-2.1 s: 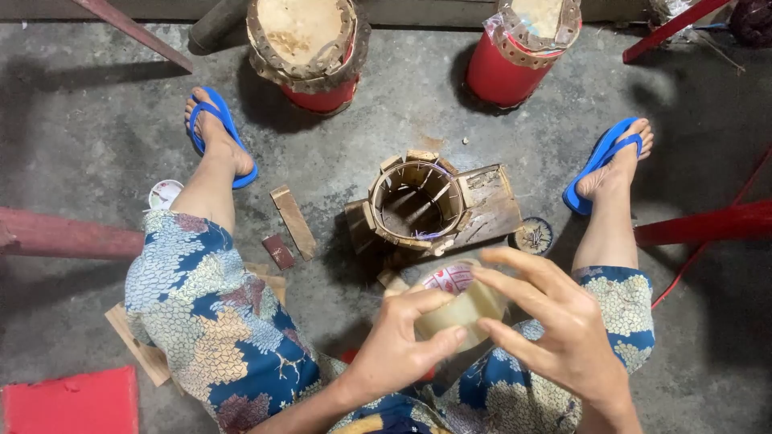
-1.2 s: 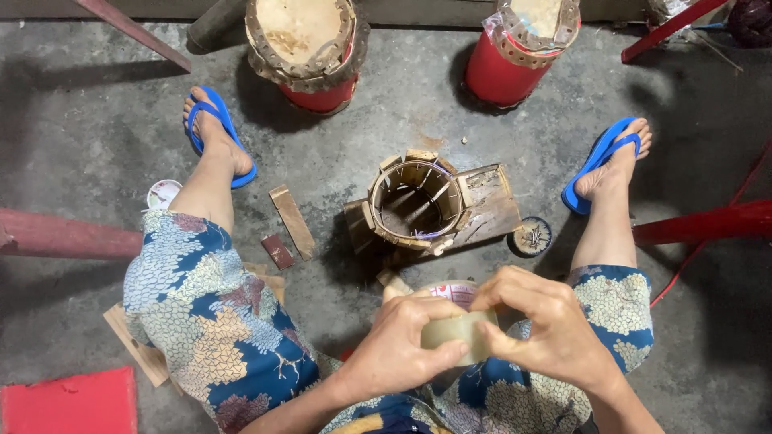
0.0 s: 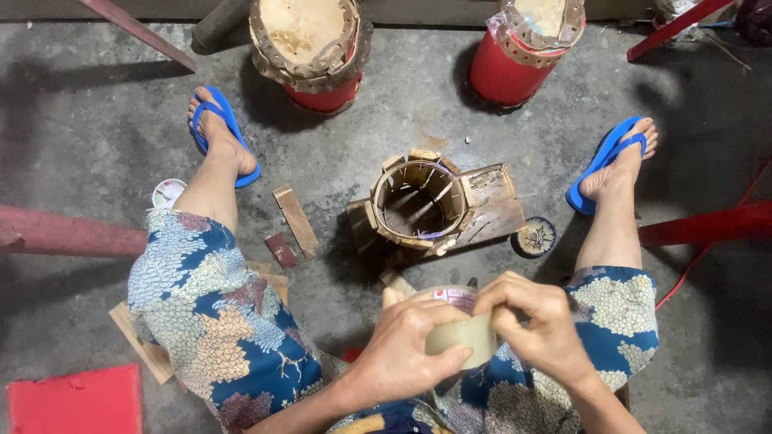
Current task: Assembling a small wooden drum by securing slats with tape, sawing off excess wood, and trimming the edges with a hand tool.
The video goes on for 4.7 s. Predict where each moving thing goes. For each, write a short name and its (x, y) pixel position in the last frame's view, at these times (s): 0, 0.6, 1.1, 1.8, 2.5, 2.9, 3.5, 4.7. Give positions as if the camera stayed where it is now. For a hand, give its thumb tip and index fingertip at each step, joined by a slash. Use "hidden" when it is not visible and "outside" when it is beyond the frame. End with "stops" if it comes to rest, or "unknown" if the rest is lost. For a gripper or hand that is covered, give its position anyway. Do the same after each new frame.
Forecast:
roll of clear packing tape: (456, 327) (449, 300) (450, 298) (459, 329) (455, 330) (465, 340) (478, 346) (489, 358)
left hand: (459, 354)/(469, 336) (457, 331)/(460, 300) (459, 329)/(458, 297) (445, 353)/(453, 350) (435, 337)/(454, 331) (452, 342)/(446, 349) (458, 343)/(487, 343) (468, 360)/(486, 379)
right hand: (499, 318)/(479, 317) (508, 321)/(508, 270) (486, 303)/(495, 312) (513, 296)/(509, 303) (522, 302)/(518, 314) (526, 305)/(518, 313) (538, 293)/(528, 305) (542, 316)/(539, 325)

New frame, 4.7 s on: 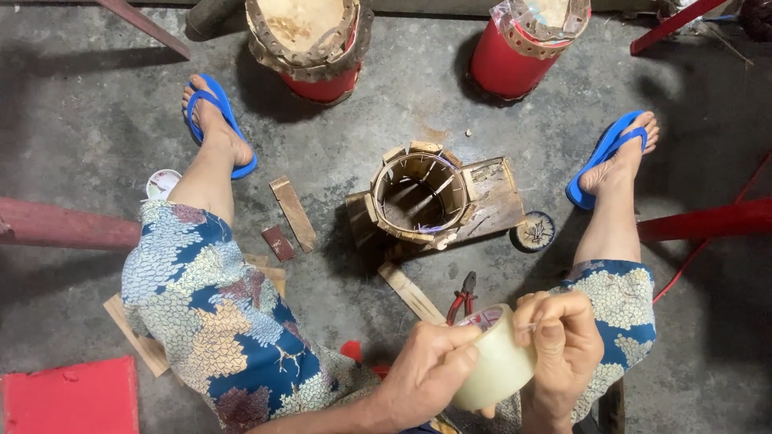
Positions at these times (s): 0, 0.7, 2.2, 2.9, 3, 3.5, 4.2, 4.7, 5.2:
roll of clear packing tape: (490, 357) (492, 358) (479, 342) (441, 300) (442, 300) (450, 310) (456, 311) (463, 329) (457, 334)
left hand: (468, 358)/(487, 378) (472, 363)/(498, 374) (461, 361)/(490, 349) (463, 344)/(463, 295) (461, 343)/(466, 298) (455, 356)/(467, 313) (465, 363)/(474, 318) (451, 382)/(474, 350) (436, 379)/(463, 339)
right hand: (544, 315)/(540, 324) (548, 309)/(544, 318) (575, 299)/(572, 281) (486, 324)/(490, 323) (485, 319)/(487, 318) (506, 339)/(512, 317) (500, 316)/(506, 320) (526, 298)/(529, 304) (518, 297)/(492, 272)

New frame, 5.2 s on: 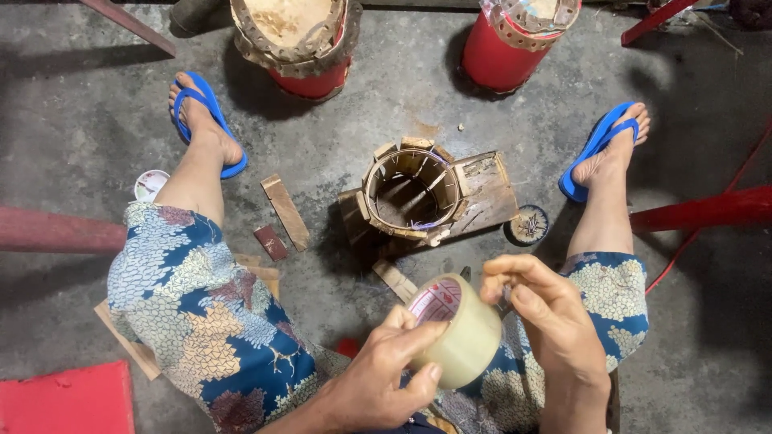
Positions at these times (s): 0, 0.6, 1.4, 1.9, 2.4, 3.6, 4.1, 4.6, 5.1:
roll of clear packing tape: (454, 329) (444, 323) (428, 327) (440, 342) (441, 331) (374, 362) (367, 386) (340, 397) (316, 253)
left hand: (433, 373)/(459, 334) (432, 369)/(453, 334) (407, 368)/(438, 330) (401, 379)/(444, 347) (404, 362)/(431, 347) (360, 337)/(407, 314) (355, 376)/(417, 336) (343, 383)/(395, 375) (297, 248)/(350, 225)
right hand: (513, 291)/(488, 267) (487, 312)/(487, 315) (482, 336)/(461, 289) (500, 307)/(508, 318) (510, 313)/(508, 320) (524, 269)/(532, 271) (527, 268)/(532, 269) (573, 252)/(581, 253) (574, 193)/(576, 202)

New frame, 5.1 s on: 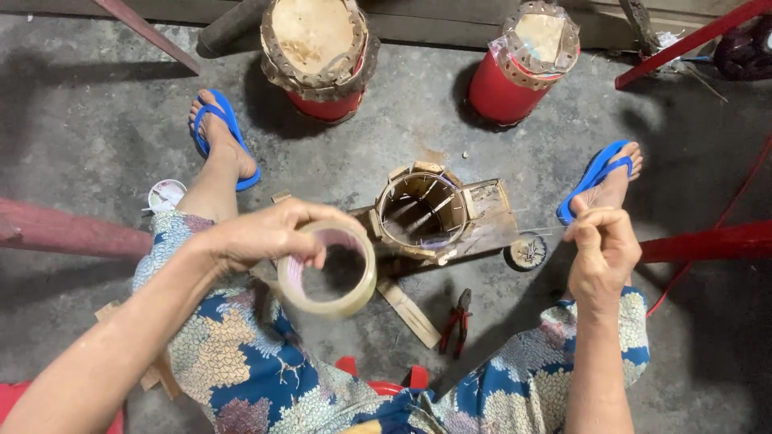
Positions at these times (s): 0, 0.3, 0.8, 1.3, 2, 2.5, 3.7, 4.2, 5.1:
roll of clear packing tape: (327, 266) (278, 270) (333, 123) (330, 156) (330, 187) (335, 199) (341, 195) (342, 196) (344, 202)
left hand: (309, 260)/(362, 240) (288, 255)/(334, 240) (329, 115)/(358, 95) (330, 145)/(355, 132) (336, 166)/(347, 166) (341, 175)/(352, 177) (344, 179)/(356, 175) stops
right hand: (581, 219)/(583, 228) (600, 191)/(601, 201) (567, 159)/(566, 168) (549, 194)/(549, 201) (523, 244)/(520, 250) (446, 270)/(446, 274) (411, 288)/(427, 262) (386, 283)/(431, 233) (390, 248)/(375, 222)

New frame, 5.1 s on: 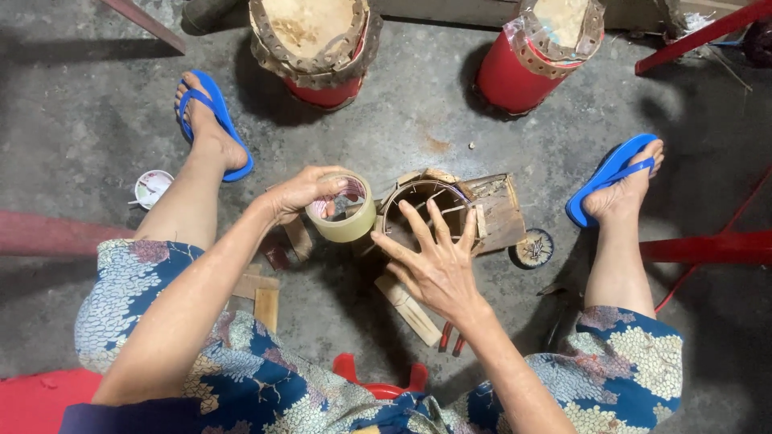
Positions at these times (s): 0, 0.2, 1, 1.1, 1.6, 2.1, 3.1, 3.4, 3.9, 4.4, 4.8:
roll of clear packing tape: (340, 205) (341, 205) (336, 249) (340, 244) (315, 296) (338, 296) (403, 327) (421, 335) (423, 329) (430, 326) (455, 336)
left hand: (344, 183)/(356, 179) (345, 184)/(356, 180) (334, 236)/(363, 206) (333, 237)/(347, 205) (315, 276)/(350, 273) (323, 278)/(359, 259) (377, 323)/(378, 292) (375, 284)/(395, 279) (484, 254)/(470, 176) (462, 272)/(498, 225) (454, 264)/(491, 225)
right hand: (389, 261)/(372, 233) (380, 255)/(372, 224) (375, 253)/(373, 210) (376, 252)/(375, 207) (383, 242)/(383, 199) (515, 179)/(506, 160) (407, 339)/(429, 290) (431, 344)/(435, 292) (437, 333)/(434, 306) (444, 332)/(439, 302) (469, 347)/(469, 314)

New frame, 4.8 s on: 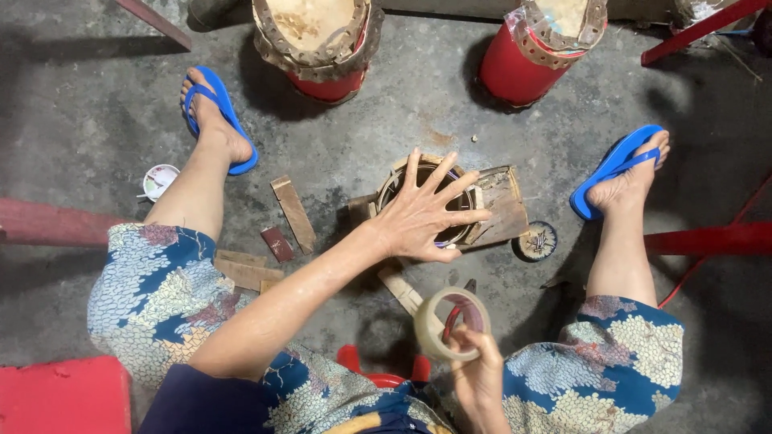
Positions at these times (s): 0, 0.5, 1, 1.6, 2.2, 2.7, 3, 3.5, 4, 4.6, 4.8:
roll of clear packing tape: (452, 324) (468, 325) (461, 337) (465, 347) (458, 332) (454, 335) (488, 335) (519, 318) (530, 279) (520, 234) (513, 232)
left hand: (451, 251)/(487, 212) (473, 260)/(492, 207) (356, 218)/(354, 236) (358, 247)/(361, 248) (352, 259)/(368, 239) (355, 241)/(373, 233) (331, 236)/(359, 227) (319, 216)/(333, 213) (331, 195)/(338, 197) (375, 168)/(385, 171) (383, 170)/(390, 170)
right hand: (466, 334)/(467, 303) (481, 331)/(480, 303) (473, 342)/(473, 300) (476, 365)/(478, 305) (469, 340)/(468, 288) (468, 338)/(462, 292) (500, 339)/(493, 294) (530, 319)/(524, 276) (542, 271)/(530, 226) (532, 211)/(496, 179) (519, 207)/(484, 179)

